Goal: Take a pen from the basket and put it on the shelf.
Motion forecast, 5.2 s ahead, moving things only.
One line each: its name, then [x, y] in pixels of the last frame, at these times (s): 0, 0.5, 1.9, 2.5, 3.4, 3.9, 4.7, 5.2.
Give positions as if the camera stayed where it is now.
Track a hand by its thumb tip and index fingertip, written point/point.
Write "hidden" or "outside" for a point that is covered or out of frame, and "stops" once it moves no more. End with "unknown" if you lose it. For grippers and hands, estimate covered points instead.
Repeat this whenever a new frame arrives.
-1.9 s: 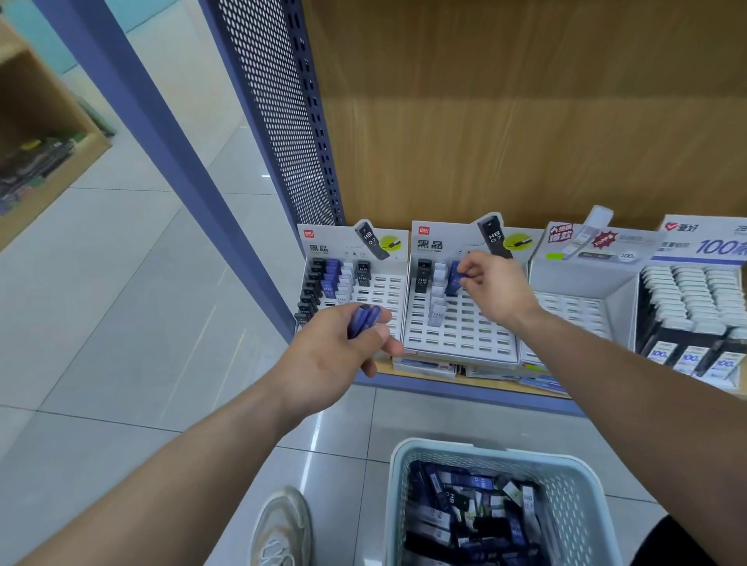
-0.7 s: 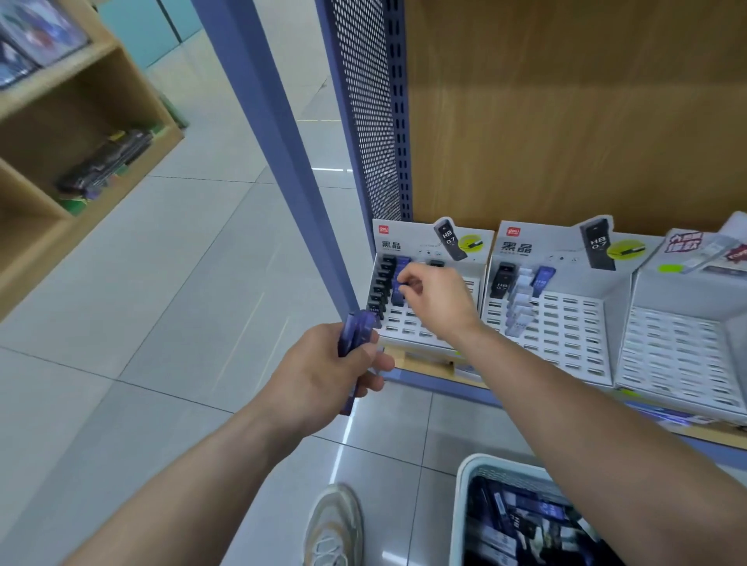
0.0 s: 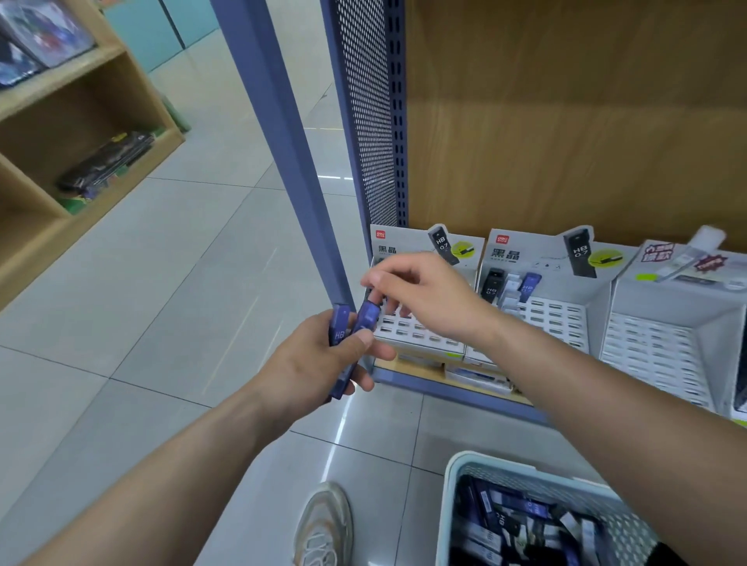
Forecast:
blue pencil lead case: [365, 321] [394, 315] [568, 299] [537, 297] [528, 296] stops
blue pencil lead case: [340, 334] [331, 324] [428, 337] [439, 330] [441, 328] [493, 323] [533, 303] [521, 305]
left hand: [367, 323]/[377, 327] [365, 329]/[366, 334] [443, 354]/[465, 350] [450, 350]/[461, 347] [447, 354]/[457, 358] [497, 363]/[499, 355] [472, 366]/[464, 349] [492, 375]/[482, 355]
right hand: [372, 277]/[364, 288] [420, 292]/[422, 289] [583, 282]/[587, 274] [549, 293]/[548, 288] [530, 273]/[527, 273] [531, 309]/[531, 298] [553, 297]/[550, 292] [553, 301]/[548, 295]

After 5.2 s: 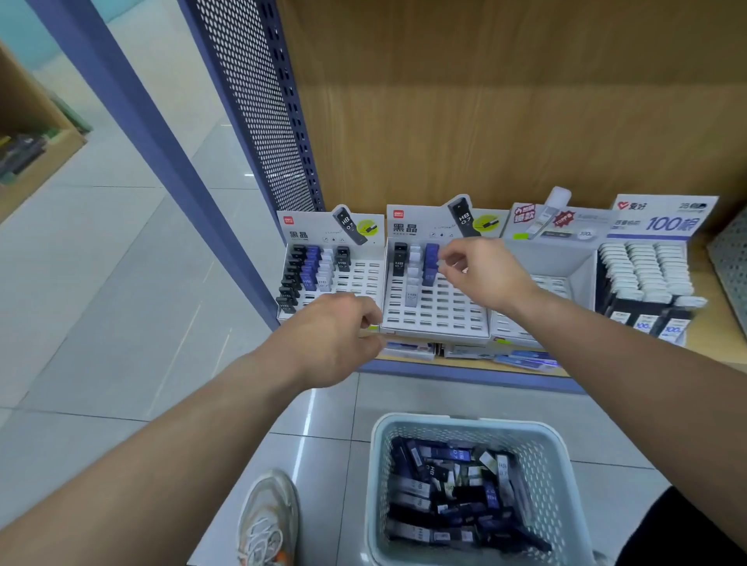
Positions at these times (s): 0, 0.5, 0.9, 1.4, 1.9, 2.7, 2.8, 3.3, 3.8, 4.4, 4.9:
bunch of pencil lead cases: hidden hidden hidden hidden hidden hidden hidden hidden [476, 502] [475, 489] [476, 480]
black pencil lead case: hidden hidden hidden hidden hidden hidden hidden hidden hidden [487, 479] [489, 464]
left hand: [384, 334]/[378, 319] [451, 445]/[442, 418] [469, 529]/[454, 482] [495, 541]/[469, 477] [494, 526]/[470, 479] [503, 529]/[475, 492] [502, 531]/[475, 496] [509, 531]/[477, 483] [490, 536]/[472, 478] [489, 520]/[468, 466] [495, 512]/[471, 471]
right hand: [443, 265]/[441, 261] [544, 422]/[543, 407] [555, 507]/[562, 487] [552, 486]/[551, 493] [554, 487]/[556, 502] [554, 488]/[558, 505] [555, 487]/[557, 504] [554, 487]/[557, 504] [555, 487]/[559, 505] [554, 487]/[556, 501] [553, 487]/[557, 491]

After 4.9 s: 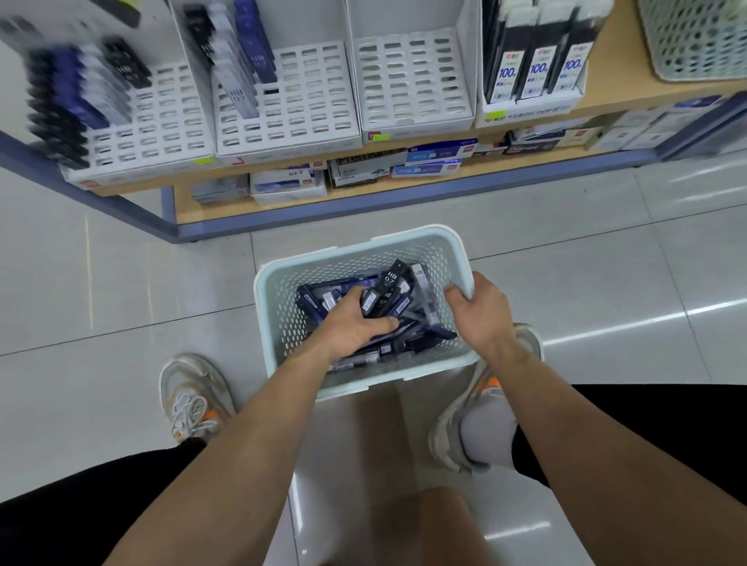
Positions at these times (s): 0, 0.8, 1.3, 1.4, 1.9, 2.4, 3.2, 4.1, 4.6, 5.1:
bunch of pencil lead cases: [381, 300] [374, 319] [369, 313] [366, 309] [356, 309] [361, 305] [240, 206] outside outside outside
black pencil lead case: [391, 281] [389, 290] [403, 264] [424, 260] [390, 324] [390, 317] [393, 230] [184, 27] [203, 51] [205, 56]
blue pencil lead case: hidden hidden hidden hidden hidden hidden [282, 231] outside outside outside
black pencil lead case: hidden hidden hidden hidden hidden hidden [246, 192] outside outside outside
left hand: [400, 321]/[376, 294] [399, 349]/[380, 314] [393, 339]/[357, 299] [388, 334]/[352, 297] [384, 337]/[362, 303] [388, 329]/[373, 307] [274, 276]/[242, 239] outside outside outside
right hand: [453, 283]/[457, 286] [389, 278]/[395, 275] [422, 242]/[425, 241] [439, 232]/[437, 225] [382, 300]/[386, 293] [382, 294]/[381, 286] [376, 181]/[391, 153] outside [197, 22]/[189, 14] [195, 23]/[190, 26]

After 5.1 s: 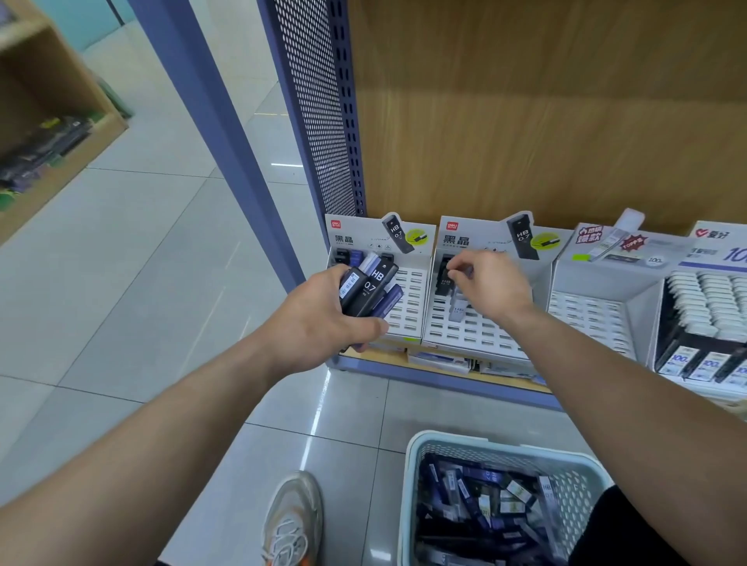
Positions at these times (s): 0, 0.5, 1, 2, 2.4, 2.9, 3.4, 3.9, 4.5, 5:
bunch of pencil lead cases: [369, 288] [379, 284] [411, 278] [409, 275] [398, 293] [308, 289] [279, 294] [294, 288] [326, 288] [353, 281]
blue pencil lead case: [389, 301] [399, 294] [443, 298] [498, 301] [500, 296] [383, 282] [351, 292] [347, 292] hidden hidden
clear pencil lead case: hidden hidden hidden hidden hidden [326, 294] [298, 297] [312, 293] [344, 295] [377, 281]
black pencil lead case: [372, 285] [380, 275] [415, 274] [412, 270] [401, 290] [309, 285] [283, 291] [296, 285] [332, 285] [358, 278]
left hand: [387, 323]/[376, 297] [404, 316]/[393, 291] [446, 311]/[438, 291] [435, 308]/[422, 284] [414, 328]/[405, 301] [324, 320]/[311, 299] [297, 325]/[283, 306] [309, 320]/[296, 301] [347, 326]/[336, 302] [370, 322]/[362, 298]
right hand: [454, 269]/[448, 268] [419, 268]/[411, 271] [448, 283]/[446, 282] [510, 311]/[490, 299] [499, 288]/[502, 274] [388, 273]/[393, 269] [358, 290]/[354, 287] [352, 286]/[346, 276] [353, 281]/[351, 269] [401, 261]/[389, 250]

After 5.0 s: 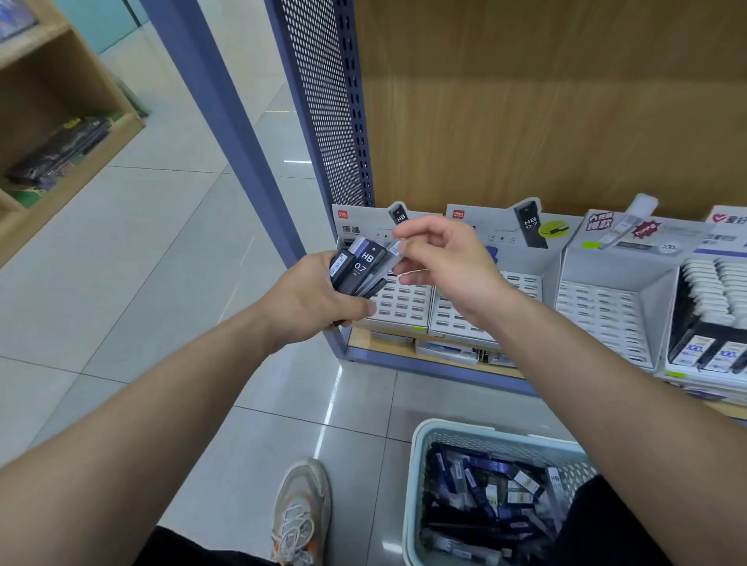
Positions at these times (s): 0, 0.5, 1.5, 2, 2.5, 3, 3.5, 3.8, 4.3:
bunch of pencil lead cases: [357, 267] [352, 257] [361, 268] [362, 269] [367, 271] [391, 279] [389, 280] [371, 278] [361, 279]
clear pencil lead case: [381, 267] [403, 276] [468, 269] [469, 301] [464, 304] stops
black pencil lead case: [362, 265] [357, 254] [367, 266] [368, 268] [372, 270] [398, 280] [443, 251] [470, 252] [452, 272]
left hand: [373, 308]/[366, 284] [377, 293]/[363, 276] [378, 306]/[368, 279] [378, 307]/[369, 277] [383, 308]/[372, 278] [403, 321]/[395, 290] [409, 320]/[398, 293] [389, 314]/[381, 291] [383, 312]/[372, 293]
right hand: [405, 248]/[392, 237] [429, 243]/[415, 244] [472, 243]/[472, 235] [482, 292]/[483, 286] [472, 300]/[468, 299] [401, 264]/[412, 286] [453, 229]/[459, 246] [474, 243]/[484, 240] [457, 264]/[456, 262]

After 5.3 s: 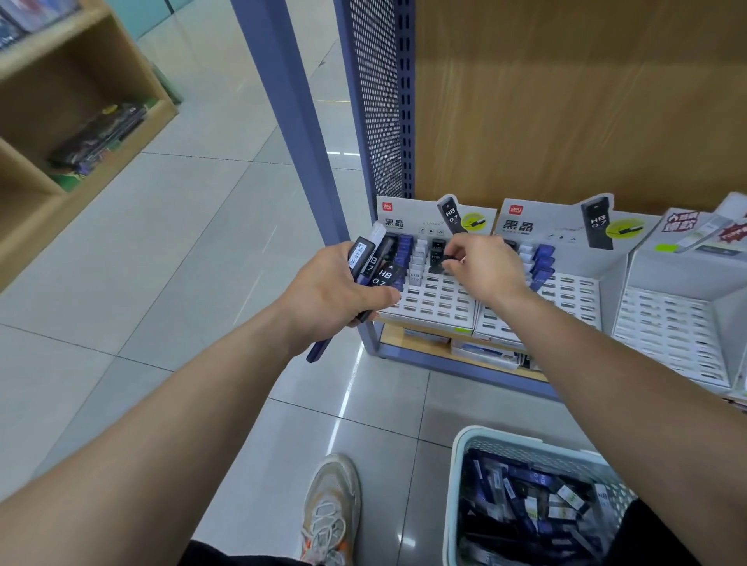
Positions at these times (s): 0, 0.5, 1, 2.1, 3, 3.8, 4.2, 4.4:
bunch of pencil lead cases: [375, 261] [369, 261] [397, 232] [407, 215] [482, 254] [476, 256] [473, 253] [472, 252]
blue pencil lead case: [320, 347] [318, 345] [357, 324] [496, 294] [640, 294] [555, 277] [550, 284] [542, 288]
left hand: [399, 293]/[387, 276] [396, 290]/[382, 274] [428, 258]/[419, 244] [442, 235]/[427, 225] [509, 288]/[491, 267] [501, 289]/[488, 271] [496, 287]/[485, 266] [497, 286]/[486, 263]
right hand: [447, 259]/[448, 256] [444, 256]/[432, 254] [425, 305]/[421, 309] [491, 340]/[489, 324] [630, 272]/[604, 302] [555, 274]/[573, 267] [552, 283]/[567, 274] [546, 290]/[559, 281]

